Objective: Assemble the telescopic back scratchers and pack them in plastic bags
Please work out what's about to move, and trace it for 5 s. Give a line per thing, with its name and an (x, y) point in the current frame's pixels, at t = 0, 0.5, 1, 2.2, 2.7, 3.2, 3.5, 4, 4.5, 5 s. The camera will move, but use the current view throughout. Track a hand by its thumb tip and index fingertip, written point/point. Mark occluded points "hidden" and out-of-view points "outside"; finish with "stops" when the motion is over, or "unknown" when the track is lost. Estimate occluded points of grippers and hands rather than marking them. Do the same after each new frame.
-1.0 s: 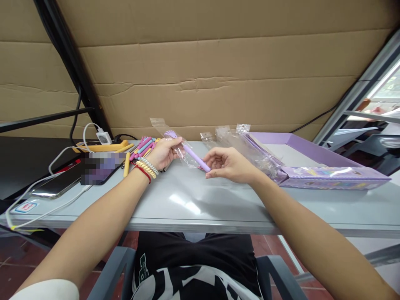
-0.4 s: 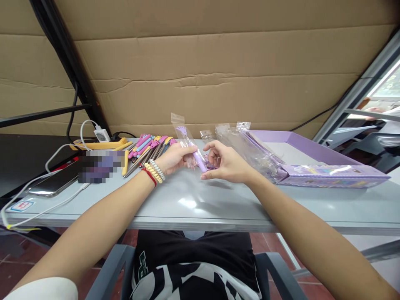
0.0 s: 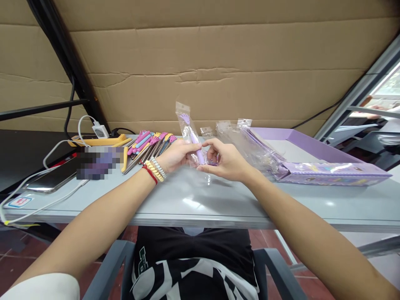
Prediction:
purple back scratcher: (194, 140) (194, 138) (197, 136) (188, 128) (188, 128) (199, 135) (200, 135) (197, 132) (205, 121) (212, 119)
clear plastic bag: (191, 134) (191, 133) (195, 133) (186, 123) (186, 123) (197, 127) (197, 127) (196, 123) (206, 100) (217, 97)
left hand: (205, 146)/(204, 153) (205, 145)/(203, 152) (210, 146)/(202, 154) (201, 140)/(197, 142) (201, 144)/(198, 144) (206, 143)/(201, 154) (210, 165)/(205, 158) (208, 164)/(203, 152) (208, 167)/(207, 150) (209, 166)/(202, 149)
right hand: (198, 169)/(202, 150) (202, 166)/(203, 154) (199, 165)/(205, 150) (202, 186)/(201, 163) (204, 167)/(206, 170) (205, 161)/(212, 166) (206, 162)/(213, 165) (201, 161)/(208, 153) (199, 165)/(202, 153) (200, 166)/(202, 154)

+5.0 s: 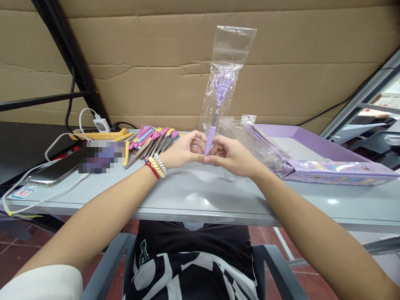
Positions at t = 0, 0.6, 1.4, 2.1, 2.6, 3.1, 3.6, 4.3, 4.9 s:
purple back scratcher: (216, 113) (221, 118) (203, 110) (212, 123) (213, 124) (208, 119) (210, 134) (212, 139) (210, 138)
clear plastic bag: (223, 90) (230, 101) (209, 98) (222, 110) (224, 111) (214, 107) (218, 126) (220, 133) (221, 132)
purple printed label card: hidden hidden (212, 154) (209, 153) (208, 152) (212, 140) (242, 119) (255, 119) (258, 113)
left hand: (212, 162)/(205, 145) (208, 157)/(208, 147) (194, 144)/(194, 136) (192, 147)/(195, 139) (191, 147)/(196, 140) (192, 147)/(193, 139) (192, 156)/(192, 151) (189, 158)/(191, 152) (189, 157)/(188, 153)
right hand: (203, 162)/(205, 149) (208, 155)/(210, 150) (227, 140)/(226, 142) (205, 149)/(214, 159) (207, 154)/(213, 155) (217, 136)/(215, 142) (245, 125)/(246, 129) (252, 122)/(256, 127) (259, 114)/(267, 119)

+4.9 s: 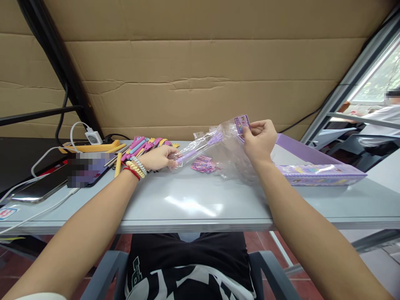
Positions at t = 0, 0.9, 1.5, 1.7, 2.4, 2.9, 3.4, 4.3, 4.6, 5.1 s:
purple back scratcher: (200, 148) (201, 150) (200, 152) (199, 152) (201, 152) (203, 153) (202, 116) (198, 126) (203, 127) (200, 131)
clear plastic bag: (210, 142) (209, 144) (207, 147) (206, 147) (207, 147) (209, 148) (210, 100) (199, 112) (204, 116) (198, 121)
purple printed label card: (241, 124) (236, 131) (229, 134) (228, 133) (231, 134) (237, 135) (225, 64) (201, 75) (209, 84) (196, 87)
left hand: (181, 167)/(180, 162) (180, 168)/(181, 163) (182, 168)/(181, 163) (181, 168)/(180, 163) (182, 168)/(182, 162) (182, 168)/(183, 162) (193, 154)/(192, 146) (198, 163)/(195, 154) (200, 160)/(201, 153) (200, 159)/(209, 152)
right hand: (242, 125)/(250, 128) (243, 126)/(237, 127) (232, 138)/(235, 133) (231, 138)/(231, 134) (229, 135)/(231, 132) (234, 131)/(238, 134) (205, 154)/(208, 153) (196, 169)/(199, 170) (194, 165)/(203, 170) (189, 167)/(210, 165)

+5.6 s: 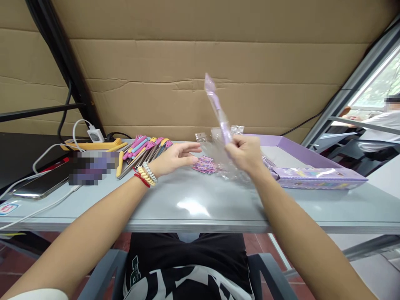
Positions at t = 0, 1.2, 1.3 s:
purple back scratcher: (221, 118) (221, 142) (218, 143)
clear plastic bag: (218, 111) (216, 137) (214, 140)
purple printed label card: (209, 84) (206, 119) (202, 124)
left hand: (200, 160)/(203, 147) (192, 171)/(193, 168) (192, 171)/(192, 168)
right hand: (229, 146)/(237, 152) (230, 152)/(239, 155) (226, 155)/(235, 158)

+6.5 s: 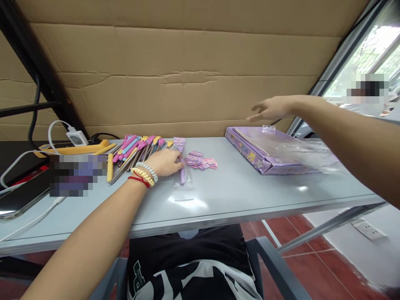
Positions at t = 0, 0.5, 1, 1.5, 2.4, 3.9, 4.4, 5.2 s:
purple back scratcher: (182, 166) (182, 166) (177, 160) (225, 149) (231, 153) hidden (235, 148) (235, 148)
clear plastic bag: (182, 168) (182, 169) (171, 163) (222, 149) (229, 153) (222, 133) (236, 144) (236, 144)
purple printed label card: (179, 142) (180, 145) (175, 146) (218, 136) (220, 139) (220, 132) (224, 134) (224, 134)
left hand: (184, 162)/(179, 162) (178, 162)/(171, 172) (173, 158)/(166, 161) (176, 160)/(166, 161) (178, 164)/(168, 164) (170, 151)/(168, 151) (145, 146)/(144, 147) (156, 139)/(154, 143)

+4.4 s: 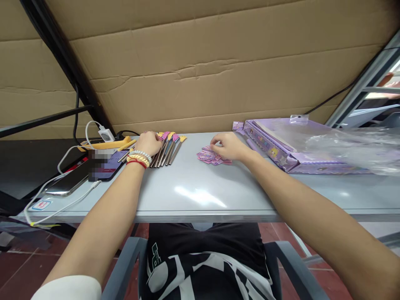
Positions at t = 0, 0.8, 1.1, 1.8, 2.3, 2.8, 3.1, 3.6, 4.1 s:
pink telescopic back scratcher: hidden (169, 129) (208, 137) (204, 136) (205, 140) (209, 132) (223, 123) (226, 117) (224, 112)
left hand: (160, 141)/(160, 142) (170, 134)/(168, 138) (198, 140)/(200, 142) (195, 143)/(196, 146) (205, 143)/(202, 150) (207, 138)/(195, 148) (198, 135)/(185, 145) (169, 129)/(159, 144) (150, 122)/(148, 139)
right hand: (213, 147)/(211, 149) (206, 151)/(207, 154) (203, 139)/(209, 152) (210, 132)/(213, 133) (204, 141)/(200, 142) (214, 118)/(210, 129) (259, 87)/(248, 110) (276, 84)/(257, 105) (322, 70)/(284, 96)

